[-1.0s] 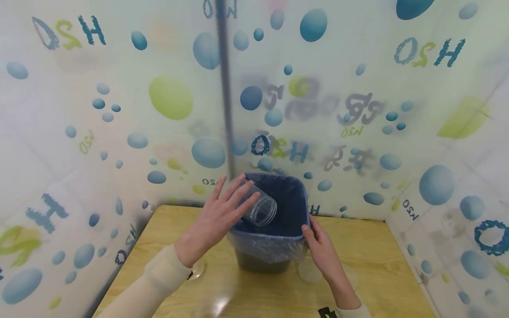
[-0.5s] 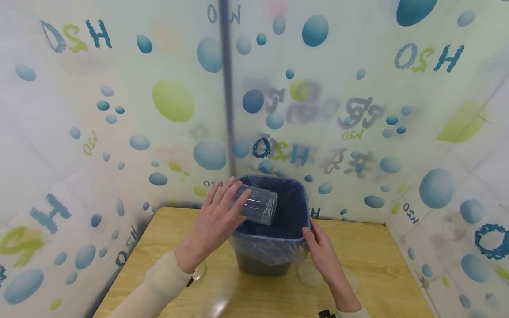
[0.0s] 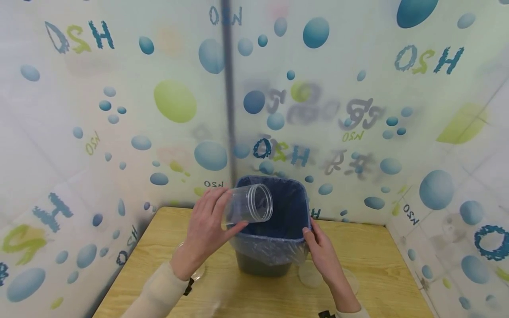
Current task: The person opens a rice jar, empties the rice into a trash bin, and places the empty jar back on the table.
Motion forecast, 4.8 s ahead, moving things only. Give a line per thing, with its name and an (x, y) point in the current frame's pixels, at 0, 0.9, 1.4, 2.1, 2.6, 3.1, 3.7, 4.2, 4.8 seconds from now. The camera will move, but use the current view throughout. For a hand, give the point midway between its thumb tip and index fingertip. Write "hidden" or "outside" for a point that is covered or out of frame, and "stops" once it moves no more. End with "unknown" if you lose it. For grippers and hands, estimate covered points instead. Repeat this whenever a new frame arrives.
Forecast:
clear plastic jar: (247, 204) (211, 218) (199, 226) (205, 252) (217, 264) (219, 275) stops
left hand: (236, 208) (206, 219) (197, 229) (200, 252) (214, 265) (214, 273) (214, 277) (212, 276) (208, 260)

